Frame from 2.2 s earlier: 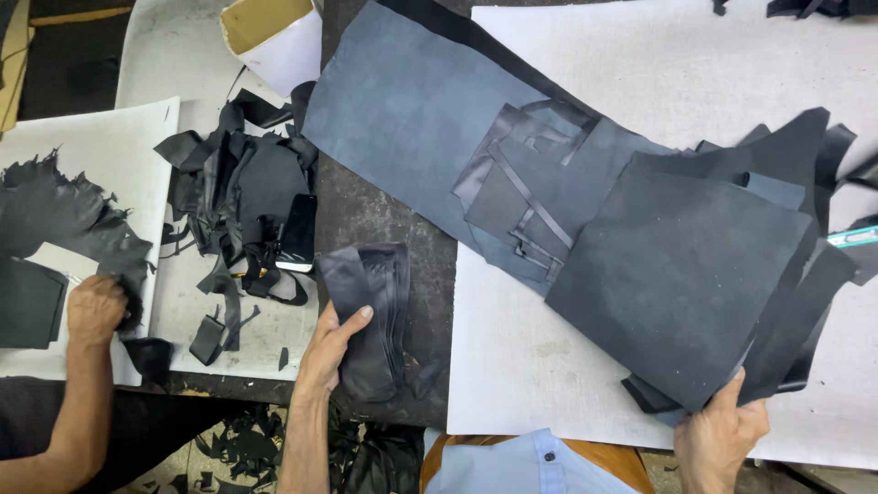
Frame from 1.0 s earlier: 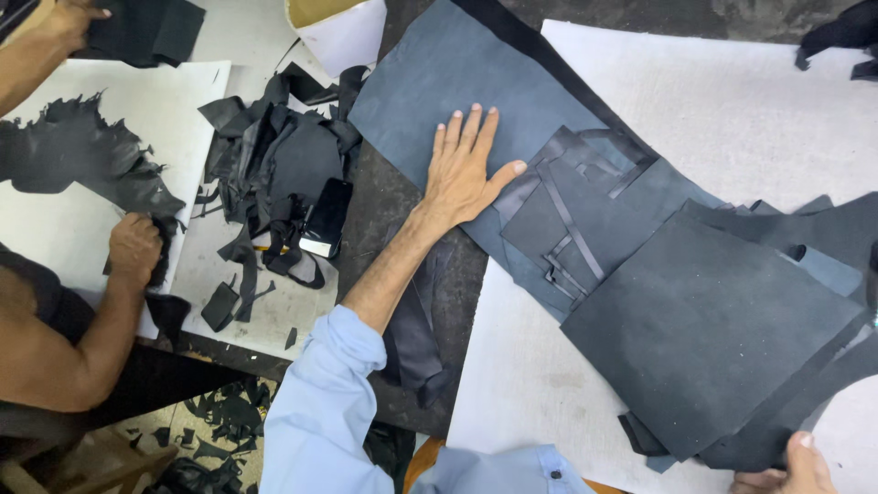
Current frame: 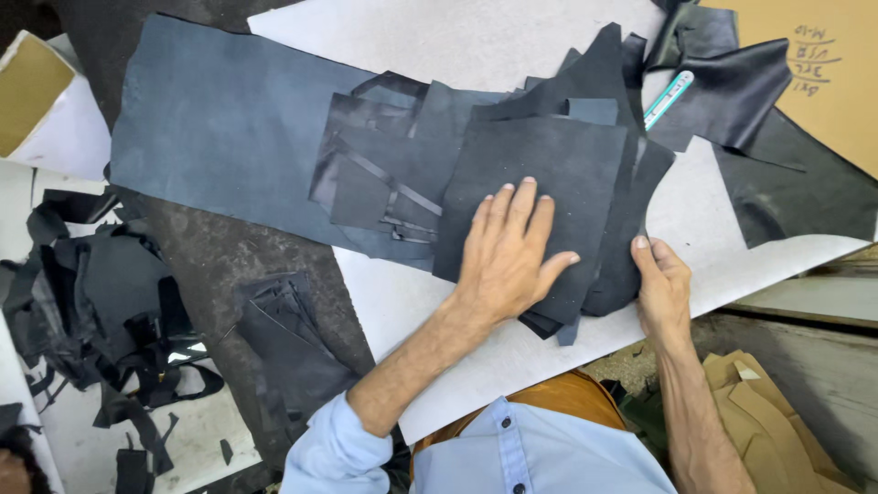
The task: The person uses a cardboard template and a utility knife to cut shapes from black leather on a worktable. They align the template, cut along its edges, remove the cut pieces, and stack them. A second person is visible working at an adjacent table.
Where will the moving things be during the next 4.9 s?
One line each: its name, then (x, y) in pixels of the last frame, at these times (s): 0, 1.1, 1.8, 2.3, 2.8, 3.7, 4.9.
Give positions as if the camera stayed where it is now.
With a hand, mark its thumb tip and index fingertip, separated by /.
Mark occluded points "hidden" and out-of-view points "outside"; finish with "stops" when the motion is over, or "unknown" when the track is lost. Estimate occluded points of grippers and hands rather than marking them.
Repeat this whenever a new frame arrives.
small stack of black leather cut pieces: (291, 350) (292, 359) (291, 336) (510, 233) (614, 164) hidden hidden
large pile of dark grey leather sheets: (521, 192) (503, 174) (536, 173) (533, 182) (492, 179) (505, 161) (487, 168)
left hand: (568, 252)/(535, 192) (305, 373)/(259, 391) (314, 335)/(264, 337) (506, 252)/(463, 200) (648, 251)/(565, 182) (542, 226)/(493, 200) (551, 238)/(464, 196)
right hand: (641, 240)/(623, 238) (622, 225)/(619, 223) (638, 212)/(637, 213) (623, 236)/(614, 225) (631, 241)/(603, 237) (542, 205)/(518, 189) (532, 189)/(471, 181)

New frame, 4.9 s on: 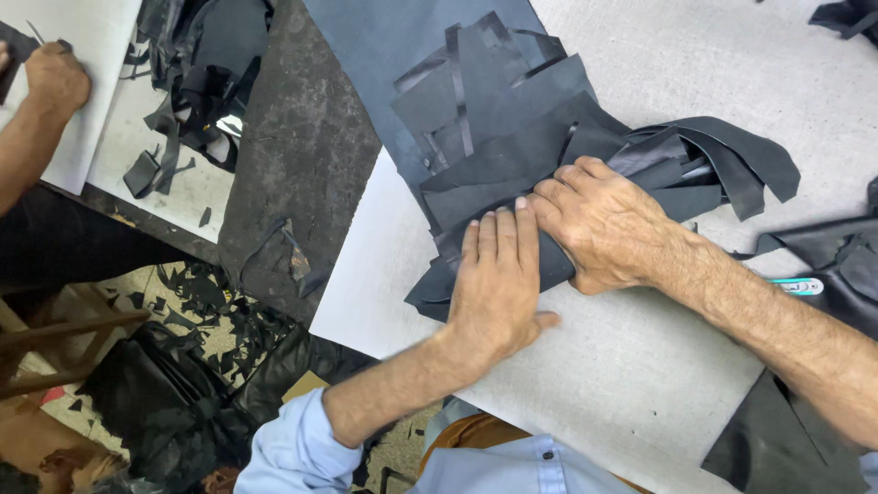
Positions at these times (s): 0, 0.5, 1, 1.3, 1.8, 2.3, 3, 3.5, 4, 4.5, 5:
large pile of dark grey leather sheets: (556, 199) (548, 198) (550, 245) (561, 358) (558, 369) (555, 348) (563, 349) (553, 345) (551, 326) (575, 347) (559, 366)
left hand: (550, 299)/(514, 204) (531, 282)/(515, 216) (510, 309)/(511, 256) (519, 432)/(524, 369) (550, 430)/(543, 368) (549, 431)/(520, 344) (552, 430)/(524, 336) (559, 425)/(524, 323) (548, 401)/(520, 320) (556, 449)/(558, 349) (545, 444)/(540, 344)
right hand: (576, 249)/(534, 197) (601, 231)/(543, 190) (595, 274)/(553, 233) (602, 406)/(563, 352) (606, 423)/(557, 358) (582, 433)/(549, 328) (611, 423)/(588, 347) (570, 416)/(545, 330) (589, 389)/(557, 301) (602, 390)/(587, 307) (576, 438)/(549, 334)

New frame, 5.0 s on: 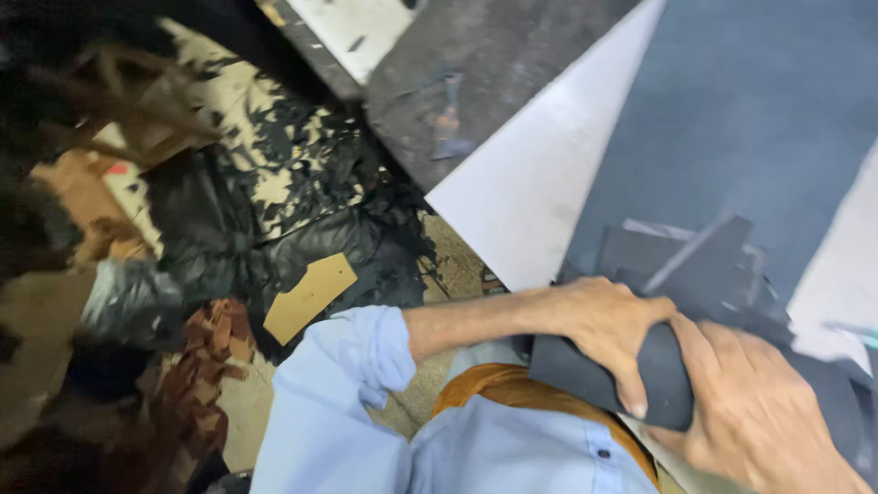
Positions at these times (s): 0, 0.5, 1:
large pile of dark grey leather sheets: (672, 350) (677, 348) (671, 323)
left hand: (628, 412)/(652, 322) (618, 372)/(672, 304) (612, 376)/(643, 276)
right hand: (649, 423)/(679, 314) (675, 426)/(672, 313) (673, 401)/(693, 286)

